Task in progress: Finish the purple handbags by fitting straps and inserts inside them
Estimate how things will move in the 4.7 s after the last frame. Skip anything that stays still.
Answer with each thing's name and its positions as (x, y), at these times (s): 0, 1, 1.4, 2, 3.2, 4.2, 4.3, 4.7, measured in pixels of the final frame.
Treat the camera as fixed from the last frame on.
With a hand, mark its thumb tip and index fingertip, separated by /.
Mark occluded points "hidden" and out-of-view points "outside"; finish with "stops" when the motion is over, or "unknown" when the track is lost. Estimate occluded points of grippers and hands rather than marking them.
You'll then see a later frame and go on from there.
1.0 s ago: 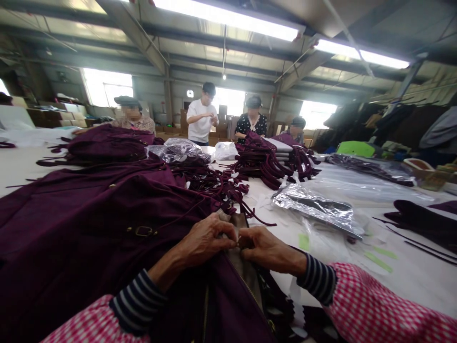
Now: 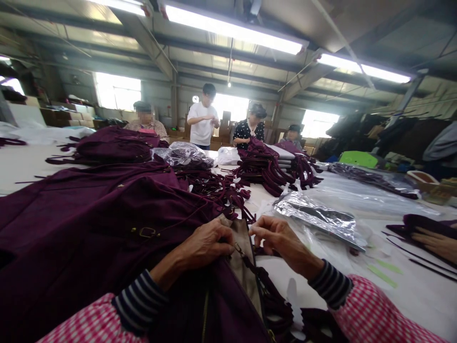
purple handbag with beige lining: (157, 259) (156, 258) (154, 248) (156, 239) (157, 240) (179, 263) (180, 265) (171, 263)
bundled purple shoulder strap: (293, 314) (279, 310) (267, 289) hidden hidden (296, 315) (306, 299) (272, 267)
left hand: (232, 250)/(231, 253) (234, 238)/(235, 244) (233, 241)/(233, 245) (231, 243)/(232, 246) (234, 241)/(234, 247) (234, 304)/(255, 311) (233, 282)/(233, 301) (244, 260)/(246, 273)
right hand: (252, 229)/(254, 236) (241, 232)/(239, 242) (238, 234)/(240, 247) (237, 237)/(240, 250) (237, 237)/(241, 248) (315, 335)/(309, 323) (325, 315)/(323, 309) (263, 269)/(266, 263)

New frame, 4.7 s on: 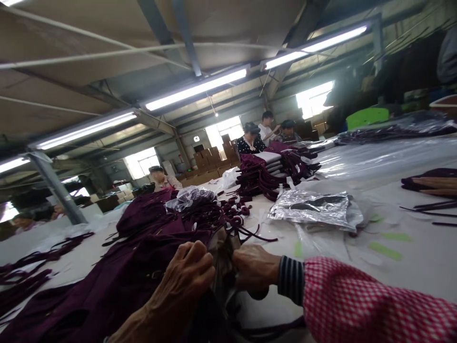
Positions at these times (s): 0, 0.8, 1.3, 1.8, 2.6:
purple handbag with beige lining: (150, 291) (169, 276) (181, 261) (189, 270) (179, 305)
left hand: (212, 276)/(210, 286) (224, 302)/(235, 282) (226, 215)/(222, 220) (227, 216)/(224, 223) (249, 288)/(245, 290)
right hand: (236, 280)/(241, 273) (244, 290)/(248, 294) (233, 228)/(229, 227) (249, 241)/(247, 244) (280, 340)/(266, 333)

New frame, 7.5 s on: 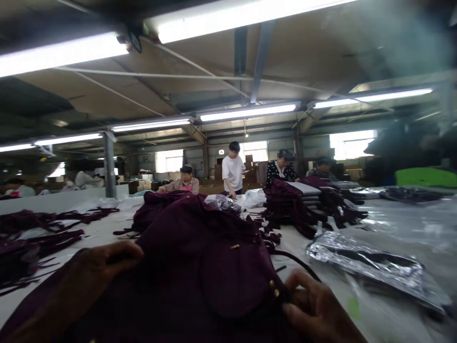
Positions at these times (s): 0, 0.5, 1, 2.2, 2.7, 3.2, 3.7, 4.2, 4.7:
purple handbag with beige lining: (186, 276) (220, 291) (226, 270) (225, 323) (232, 307) (225, 313) (225, 317) (206, 292) (216, 318)
left hand: (141, 259)/(137, 256) (215, 267)/(211, 265) (281, 254)/(272, 251) (264, 304)/(265, 296) (276, 303)/(269, 301) outside outside unknown
right hand: (278, 303)/(286, 300) outside (288, 315)/(279, 302) outside outside outside outside (292, 254)/(287, 252) (299, 322)/(305, 331)

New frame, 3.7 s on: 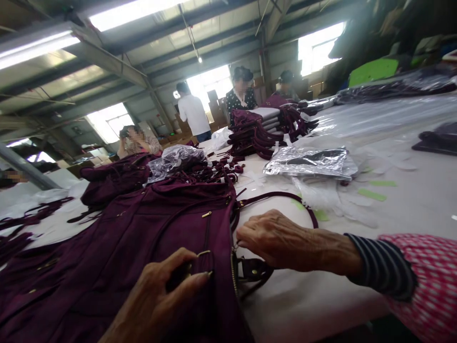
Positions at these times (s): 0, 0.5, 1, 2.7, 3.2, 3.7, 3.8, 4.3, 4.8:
purple handbag with beige lining: (164, 262) (168, 239) (169, 260) (138, 250) hidden (184, 223) (184, 228) (165, 228) (153, 249)
right hand: (254, 243)/(252, 251) (247, 180)/(243, 179) (248, 228)/(252, 232) (191, 251)/(192, 247) unknown

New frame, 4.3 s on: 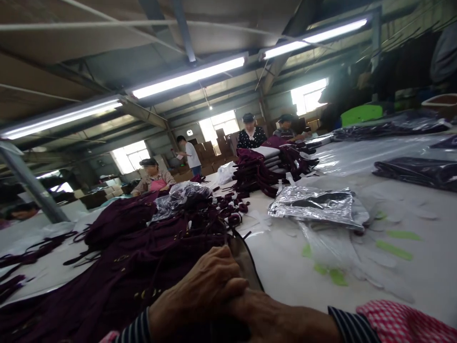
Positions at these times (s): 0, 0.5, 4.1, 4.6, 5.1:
purple handbag with beige lining: (161, 291) (144, 318) (162, 323) (153, 322) (147, 336)
left hand: (243, 287)/(238, 297) (191, 295)/(189, 296) (226, 324)/(224, 335) (226, 328)/outside (225, 330)/(227, 340)
right hand: outside/(214, 329) (239, 317)/(229, 307) unknown

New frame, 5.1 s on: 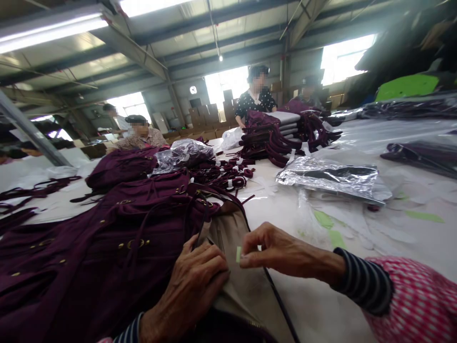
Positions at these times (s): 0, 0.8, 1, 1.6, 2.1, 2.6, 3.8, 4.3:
purple handbag with beige lining: (150, 267) (156, 264) (154, 262) (153, 258) (170, 248) (170, 246) (172, 242) hidden
small light green tag: (239, 254) (235, 253) (232, 259) (227, 248) (229, 248) (226, 249) (222, 258) hidden
left hand: (226, 271)/(227, 279) (222, 259)/(218, 270) (220, 262)/(218, 270) (206, 271)/(233, 268) (189, 273)/(225, 262) (184, 271)/(221, 261) (209, 286)/(220, 272) unknown
right hand: (242, 267)/(250, 271) (237, 249)/(230, 246) (232, 263)/(229, 249) (229, 248)/(227, 245) (229, 249)/(228, 245) (224, 248)/(229, 244) (218, 254)/(226, 253) (215, 248)/(218, 248)

